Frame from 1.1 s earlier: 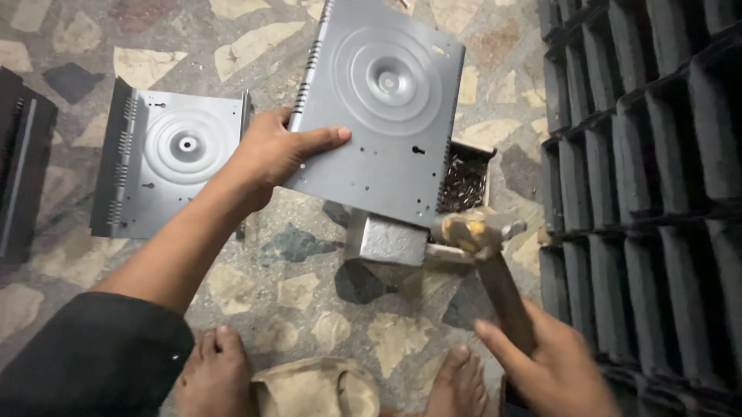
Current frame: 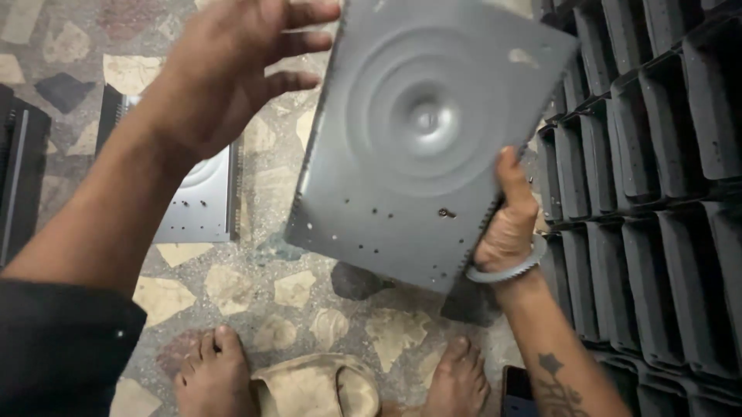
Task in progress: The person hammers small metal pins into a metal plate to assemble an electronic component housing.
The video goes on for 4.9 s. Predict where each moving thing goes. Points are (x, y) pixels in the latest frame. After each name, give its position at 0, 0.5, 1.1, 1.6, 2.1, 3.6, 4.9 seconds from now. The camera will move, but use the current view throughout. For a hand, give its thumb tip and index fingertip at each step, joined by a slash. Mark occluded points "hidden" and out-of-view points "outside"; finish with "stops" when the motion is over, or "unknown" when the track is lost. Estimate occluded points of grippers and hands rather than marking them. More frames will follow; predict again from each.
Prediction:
grey metal housing plate with embossed circles: (417, 141) (309, 267) (149, 123) (169, 151) stops
left hand: (264, 27)/outside (271, 163)/(270, 189) (114, 177)/(129, 175) (138, 205)/(145, 206) (146, 210)/(152, 215) (392, 186)/(391, 177) (390, 185)/(381, 174)
right hand: (517, 152)/(478, 130) (423, 216)/(388, 225) (482, 200)/(447, 196) (485, 200)/(458, 201) (425, 222)/(431, 203) (459, 184)/(453, 176) (412, 190)/(411, 178)

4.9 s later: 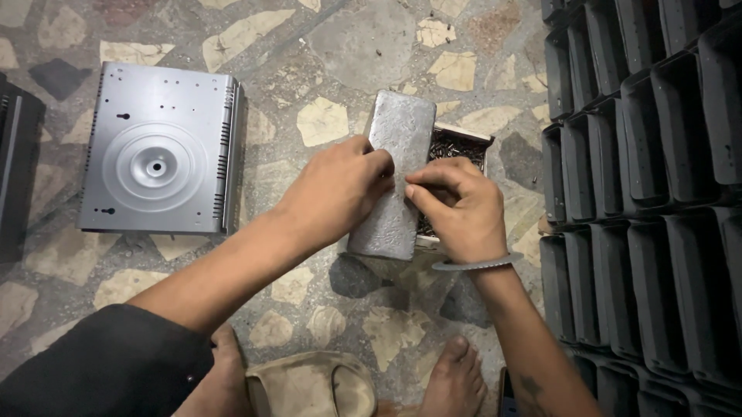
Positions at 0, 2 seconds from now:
left hand: (389, 184)/(380, 173) (384, 191)/(379, 151)
right hand: (412, 190)/(411, 178) outside/(739, 294)

